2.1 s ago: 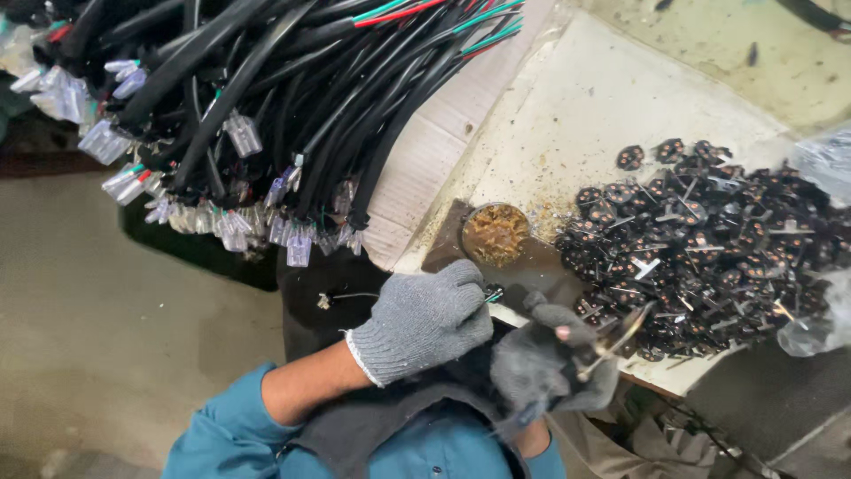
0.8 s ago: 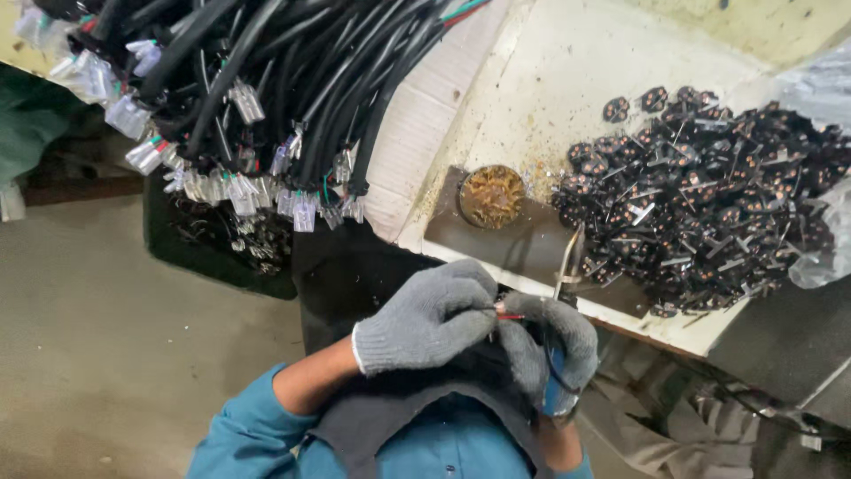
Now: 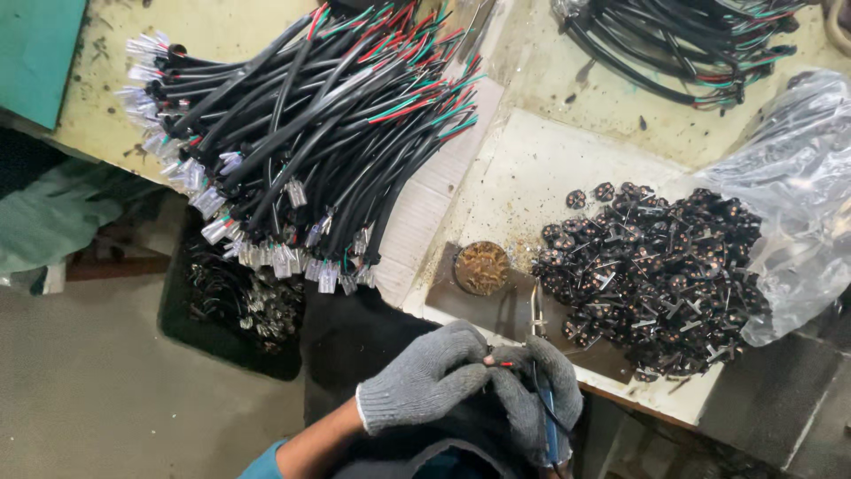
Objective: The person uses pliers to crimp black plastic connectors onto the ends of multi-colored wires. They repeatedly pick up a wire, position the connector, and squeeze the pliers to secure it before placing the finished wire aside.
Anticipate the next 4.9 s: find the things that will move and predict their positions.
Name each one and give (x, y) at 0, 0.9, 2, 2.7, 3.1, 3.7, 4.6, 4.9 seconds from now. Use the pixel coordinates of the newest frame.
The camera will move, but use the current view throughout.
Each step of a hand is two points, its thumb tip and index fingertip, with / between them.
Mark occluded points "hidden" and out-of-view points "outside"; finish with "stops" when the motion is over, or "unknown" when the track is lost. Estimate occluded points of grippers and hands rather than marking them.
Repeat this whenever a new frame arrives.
blue-handled soldering iron: (544, 379) (557, 377) (523, 368) (508, 358) (511, 371) (518, 373) (522, 409) (538, 412)
black cable with colored wires: (425, 366) (432, 367) (421, 352) (410, 333) (415, 353) stops
round black connector: (489, 350) (499, 343) (481, 327) (477, 324) (477, 332) stops
left hand: (480, 375)/(475, 365) (492, 379)/(489, 358) (466, 342)/(461, 334) (462, 310)/(452, 304) (465, 336)/(462, 329) (484, 345)/(464, 334) (487, 358)/(465, 349) (489, 351)/(468, 345)
right hand: (498, 378)/(533, 344) (506, 371)/(550, 337) (481, 352)/(519, 330) (468, 339)/(489, 316) (483, 343)/(495, 328) (491, 348)/(502, 339) (516, 408)/(518, 388) (526, 393)/(522, 377)

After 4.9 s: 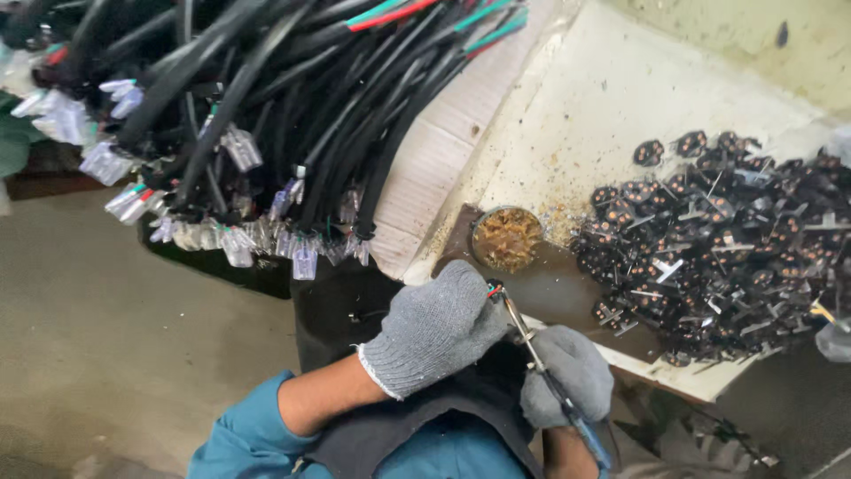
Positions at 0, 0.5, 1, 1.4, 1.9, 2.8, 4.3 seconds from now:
blue-handled soldering iron: (548, 377) (536, 380) (565, 374) (562, 380) (543, 382) (555, 368) (596, 324)
left hand: (501, 313)/(476, 304) (505, 313)/(480, 305) (508, 312)/(482, 303) (507, 324)/(483, 310) (507, 320)/(483, 313) (512, 310)/(485, 300) (478, 294)/(461, 290)
right hand: (536, 353)/(535, 339) (527, 359)/(528, 340) (546, 353)/(544, 339) (540, 368)/(552, 348) (533, 362)/(533, 349) (541, 349)/(538, 327) (557, 295)/(582, 285)

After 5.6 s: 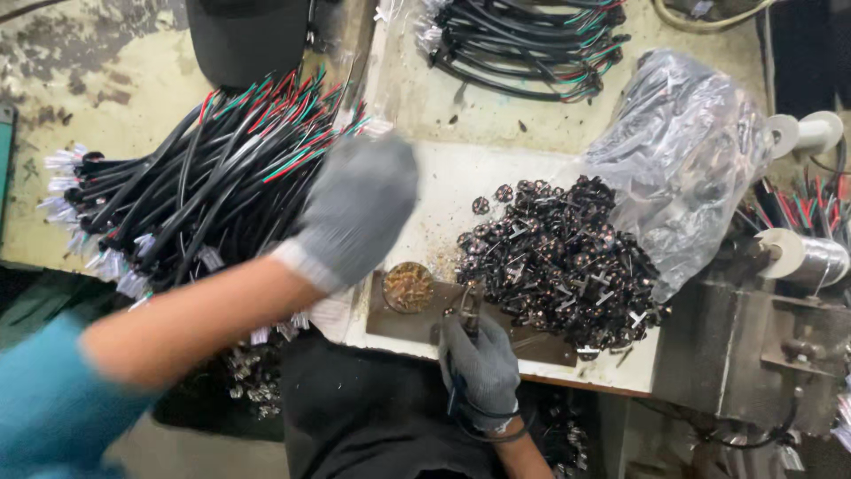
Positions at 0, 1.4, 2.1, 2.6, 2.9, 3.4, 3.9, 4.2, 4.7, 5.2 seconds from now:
blue-handled soldering iron: (463, 343) (489, 360) (487, 357) (577, 406) (500, 370) (514, 386) (509, 383) (524, 371) (507, 374) (512, 373)
black cable with colored wires: (366, 186) outside outside outside hidden hidden hidden hidden hidden hidden
black cable with colored wires: hidden hidden hidden (286, 230) (279, 203) (404, 413) (405, 399) (382, 397) (396, 409) (397, 402)
black cable with colored wires: hidden hidden hidden hidden (323, 201) (346, 234) stops
left hand: (397, 167)/(398, 158) outside (597, 104)/(625, 47) (302, 237)/(289, 240) (281, 246)/(275, 233) (423, 417)/(434, 399) (428, 398)/(429, 383) (431, 379)/(431, 377) (428, 390)/(430, 397) (436, 384)/(431, 378)
right hand: (445, 336)/(447, 318) (467, 348)/(469, 332) (472, 350)/(476, 333) (515, 355)/(526, 340) (485, 350)/(494, 333) (482, 396)/(515, 357) (472, 387)/(503, 353) (479, 365)/(523, 328) (465, 384)/(493, 333) (466, 378)/(499, 337)

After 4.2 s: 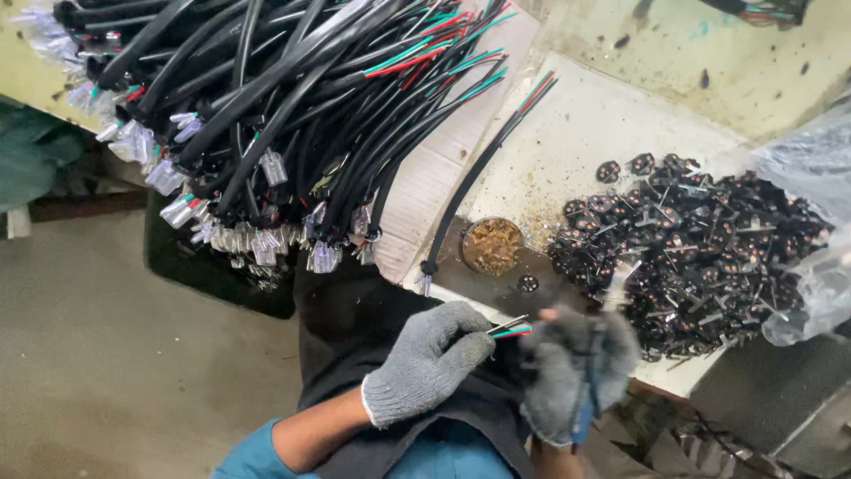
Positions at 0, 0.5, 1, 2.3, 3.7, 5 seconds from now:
blue-handled soldering iron: (596, 359) (563, 348) (565, 345) (529, 341) (566, 374) (553, 359)
black cable with colored wires: (432, 343) (438, 352) (440, 345) (420, 338) (438, 337) (438, 318)
round black connector: (528, 283) (528, 283) (528, 283) (493, 295) (496, 295) (499, 290)
left hand: (490, 341)/(488, 336) (480, 347)/(479, 352) (495, 347)/(488, 337) (469, 312)/(461, 301) (500, 320)/(483, 307) (497, 306)/(483, 295)
right hand: (542, 336)/(609, 316) (514, 344)/(557, 301) (513, 336)/(559, 304) (506, 324)/(532, 306) (548, 360)/(547, 339) (540, 344)/(538, 326)

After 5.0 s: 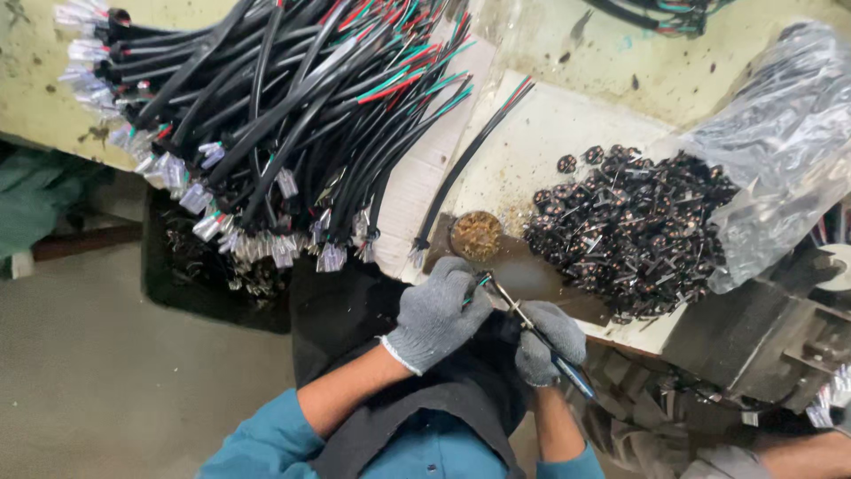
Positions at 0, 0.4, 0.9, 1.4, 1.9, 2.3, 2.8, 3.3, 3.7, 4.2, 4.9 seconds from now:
blue-handled soldering iron: (539, 337) (549, 334) (533, 347) (534, 350) (522, 351) (522, 349) (595, 350) (556, 322) (550, 332) (553, 338) (542, 337)
black cable with colored wires: (432, 309) (431, 315) (429, 315) (432, 317) (430, 316) (429, 315) (427, 309) (420, 304) (420, 316) (420, 316) (412, 315)
left hand: (484, 293)/(470, 284) (487, 297)/(471, 288) (482, 299)/(468, 288) (483, 306)/(468, 292) (484, 303)/(467, 293) (484, 303)/(466, 294) (481, 295)/(469, 288) (474, 292)/(459, 286) (474, 298)/(459, 292) (474, 302)/(460, 296) (469, 330)/(469, 302)
right hand: (526, 324)/(523, 309) (529, 319)/(522, 308) (522, 329)/(520, 315) (520, 330)/(521, 321) (512, 329)/(509, 319) (507, 336)/(507, 321) (584, 337)/(589, 329) (541, 331)/(558, 295) (506, 340)/(529, 308) (504, 336)/(521, 310) (528, 325)/(516, 320)

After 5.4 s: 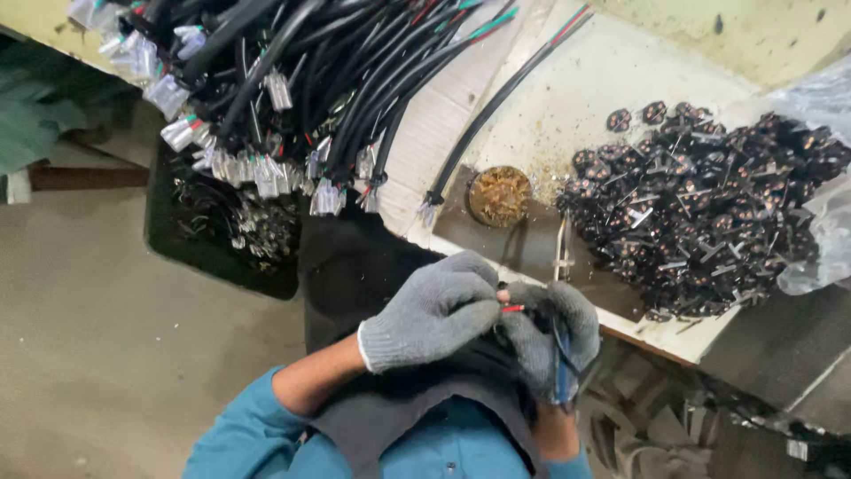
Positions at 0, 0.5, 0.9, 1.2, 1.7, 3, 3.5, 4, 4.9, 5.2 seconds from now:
blue-handled soldering iron: (561, 319) (553, 315) (565, 310) (529, 307) (527, 304) (528, 343) (537, 344) (552, 341) (561, 310) (681, 368)
black cable with colored wires: (432, 309) (426, 309) (420, 280) (425, 301) (425, 287) (428, 285) (428, 282) (430, 277) stops
round black connector: (501, 286) (496, 282) (488, 243) (493, 271) (486, 255) (488, 255) (488, 257) (491, 256) (488, 248) (491, 249)
left hand: (493, 313)/(491, 307) (489, 308)/(486, 291) (480, 257)/(470, 252) (478, 269)/(476, 265) (486, 274)/(473, 263) (495, 275)/(470, 267) (493, 278)/(468, 270) (496, 279)/(471, 270) (489, 269)/(472, 258) (492, 264)/(473, 254)
right hand: (509, 321)/(557, 290) (515, 298)/(560, 285) (519, 281)/(532, 271) (493, 288)/(503, 271) (496, 273)/(509, 269) (514, 324)/(517, 312) (536, 323)/(532, 306) (534, 321)/(539, 305) (540, 301)/(527, 291) (616, 312)/(634, 292)

